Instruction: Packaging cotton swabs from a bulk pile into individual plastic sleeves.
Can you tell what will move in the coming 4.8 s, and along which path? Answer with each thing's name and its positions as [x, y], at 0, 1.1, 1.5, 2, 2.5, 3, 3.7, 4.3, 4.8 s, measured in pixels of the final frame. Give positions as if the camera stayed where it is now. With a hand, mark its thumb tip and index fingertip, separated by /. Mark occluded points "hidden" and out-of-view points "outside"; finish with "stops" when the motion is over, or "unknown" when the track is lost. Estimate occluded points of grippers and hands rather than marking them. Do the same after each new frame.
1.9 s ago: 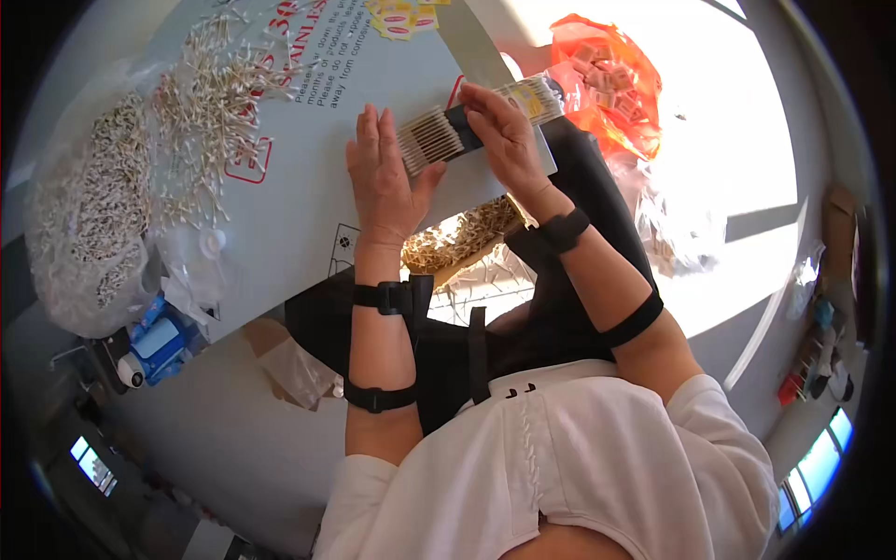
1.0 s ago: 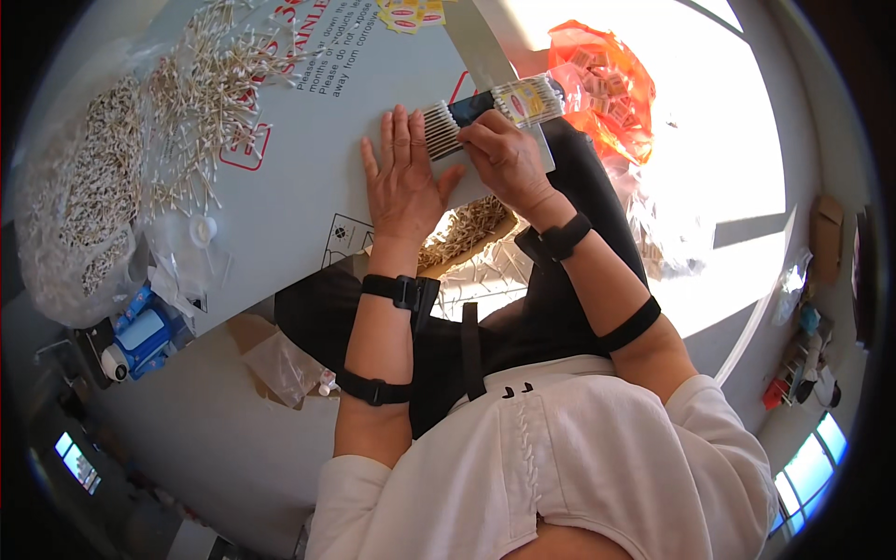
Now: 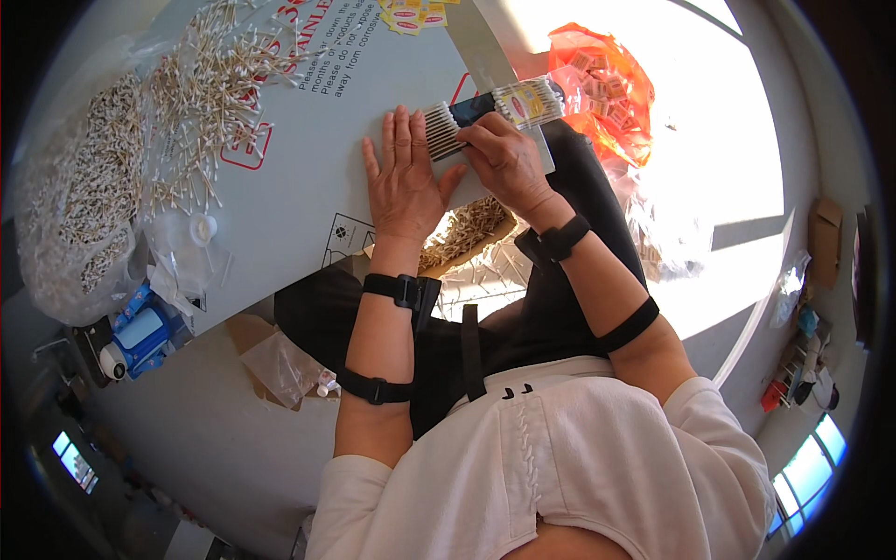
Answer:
bunch of cotton swabs: [438, 132] [439, 131] [438, 132] [438, 132] [438, 135] [438, 135] [441, 132] [470, 121] [494, 112]
right hand: [471, 147]/[464, 140] [468, 149]/[461, 141] [466, 143]/[455, 125] [461, 142]/[453, 123] [459, 142]/[452, 116] [460, 153]/[440, 108] [509, 119]/[507, 71] stops

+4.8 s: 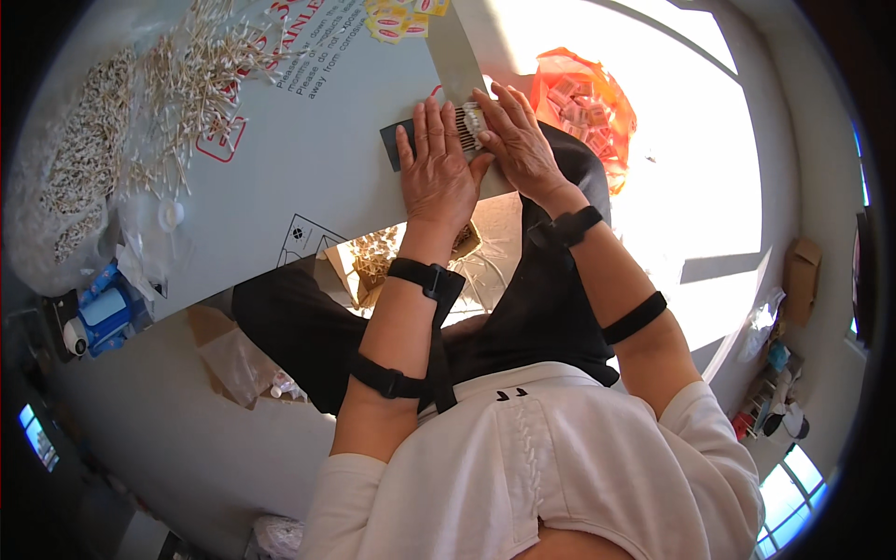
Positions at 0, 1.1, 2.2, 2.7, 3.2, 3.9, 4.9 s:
clear plastic swab sleeve with yellow label: [482, 122] [509, 115] [530, 114] [532, 112] [527, 115] [540, 110] [503, 154]
left hand: [487, 153]/[444, 104] [437, 117]/[415, 96] [439, 120]/[435, 125] [427, 105]/[438, 110] [476, 110]/[443, 90] [470, 112]/[470, 93] [463, 154]/[465, 144]
right hand: [481, 132]/[482, 91] [503, 118]/[509, 95] [515, 99]/[504, 87] [507, 102]/[502, 88] [507, 104]/[504, 89] [534, 102]/[533, 90] [506, 157]/[506, 137]

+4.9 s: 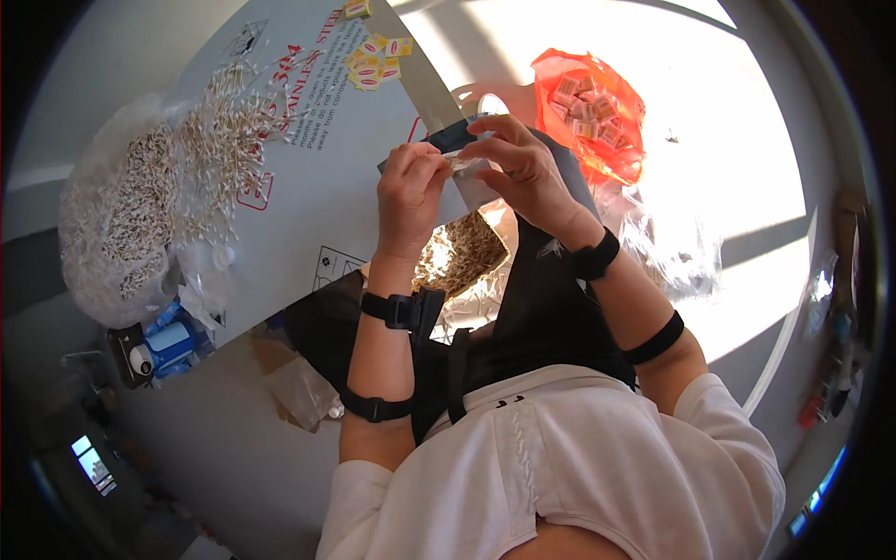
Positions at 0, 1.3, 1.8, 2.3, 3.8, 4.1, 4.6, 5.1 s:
clear plastic swab sleeve with yellow label: [463, 164] [443, 163] [446, 180] [436, 186] [429, 186] [436, 184] [444, 193] [435, 185]
left hand: [446, 172]/[442, 163] [429, 168]/[428, 160] [430, 171]/[426, 171] [424, 187]/[417, 177] [417, 184]/[412, 180] [415, 183]/[409, 187] [429, 185]/[418, 191] [425, 186]/[409, 190]
right hand: [483, 166]/[477, 148] [463, 162]/[466, 155] [459, 165]/[464, 160] [460, 175]/[468, 169] [443, 183]/[450, 178] [453, 168]/[452, 161] [457, 176]/[461, 170] [449, 175]/[463, 168]

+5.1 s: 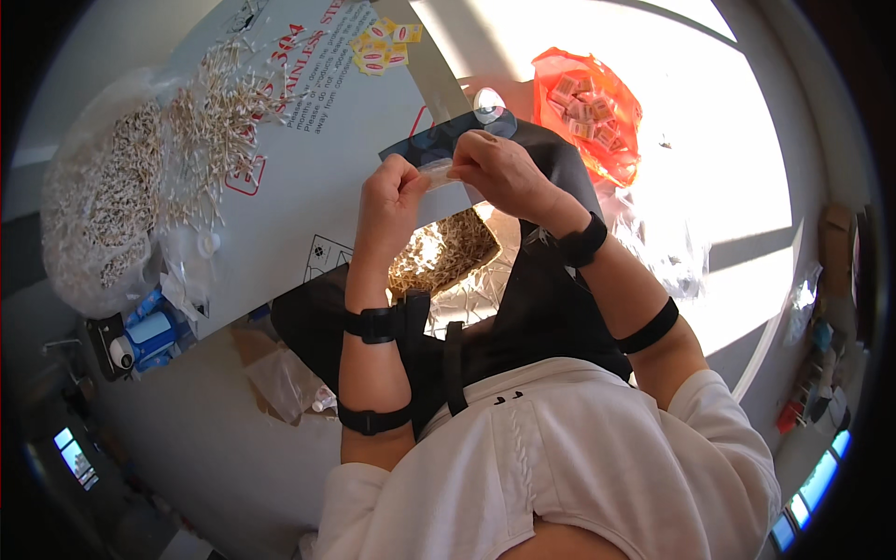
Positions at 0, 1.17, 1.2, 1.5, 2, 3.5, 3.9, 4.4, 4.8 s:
clear plastic swab sleeve with yellow label: [437, 176] [423, 165] [424, 166] [420, 189] [415, 226] [392, 167] [408, 177] [406, 186] [403, 193]
left hand: [426, 177]/[409, 180] [414, 159]/[405, 161] [412, 157]/[404, 159] [402, 177]/[398, 176] [417, 225]/[398, 231] [394, 188]/[384, 188] [403, 202]/[398, 194] [431, 143]/[407, 110] [432, 143]/[406, 111]
right hand: [452, 167]/[467, 160] [433, 157]/[443, 146] [433, 157]/[443, 144] [427, 173]/[438, 163] [430, 226]/[435, 218] [415, 185]/[415, 178] [434, 212]/[432, 205] [438, 225]/[436, 218] [438, 226]/[437, 219]

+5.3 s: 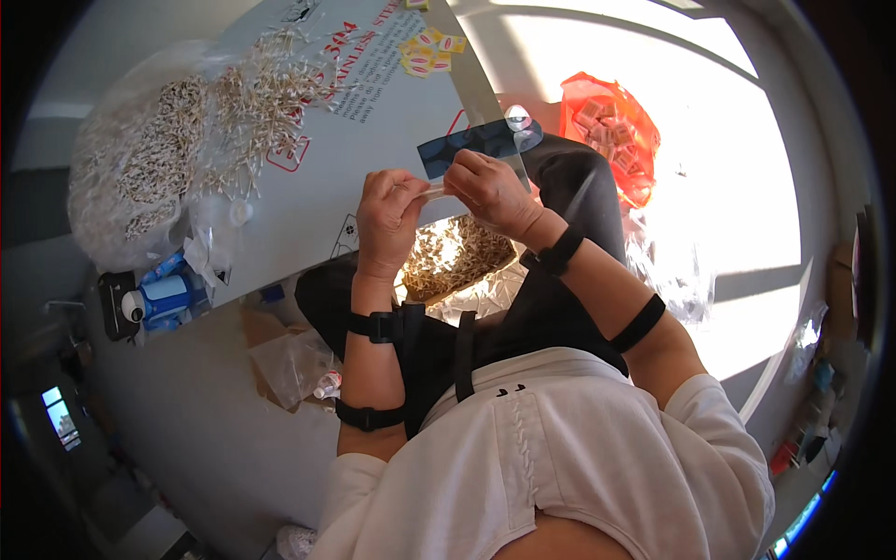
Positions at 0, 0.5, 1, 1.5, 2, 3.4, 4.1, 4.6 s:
clear plastic swab sleeve with yellow label: [435, 192] [442, 201] [435, 209] [438, 209] [446, 181] [454, 180] [454, 200] [448, 216]
left hand: [421, 197]/[424, 184] [421, 193]/[417, 191] [413, 200]/[414, 197] [406, 200]/[405, 200] [423, 176]/[425, 173] [444, 179]/[445, 174] [479, 220]/[450, 184] [478, 231]/[454, 205]
right hand: [452, 192]/[459, 185] [457, 183]/[463, 180] [440, 200]/[448, 192] [468, 183]/[474, 179] [448, 181]/[441, 168] [454, 183]/[449, 170] [476, 207]/[461, 181] [461, 230]/[449, 205]

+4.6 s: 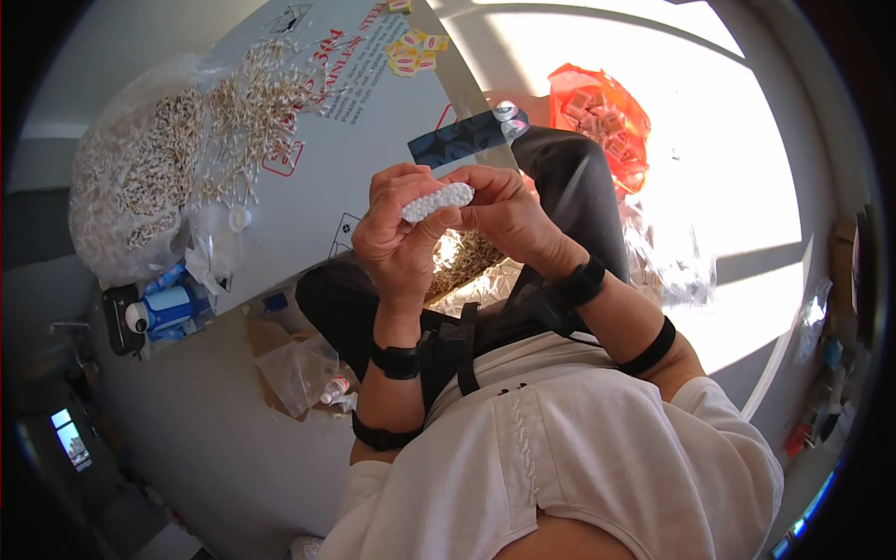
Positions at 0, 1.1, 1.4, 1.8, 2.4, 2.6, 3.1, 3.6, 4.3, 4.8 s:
left hand: [467, 213]/[442, 190] [456, 220]/[423, 194] [456, 223]/[426, 204] [458, 227]/[428, 207] [446, 227]/[424, 204] [435, 219]/[416, 197] [436, 216]/[417, 197] [434, 210]/[420, 188] [445, 191]/[444, 183] [447, 190]/[448, 186]
right hand: [452, 216]/[438, 192] [455, 225]/[442, 182] [459, 228]/[452, 196] [460, 227]/[453, 198] [456, 228]/[447, 197] [452, 229]/[451, 192] [451, 224]/[450, 191] [448, 213]/[438, 182] [455, 192]/[450, 183] [452, 188]/[451, 188]

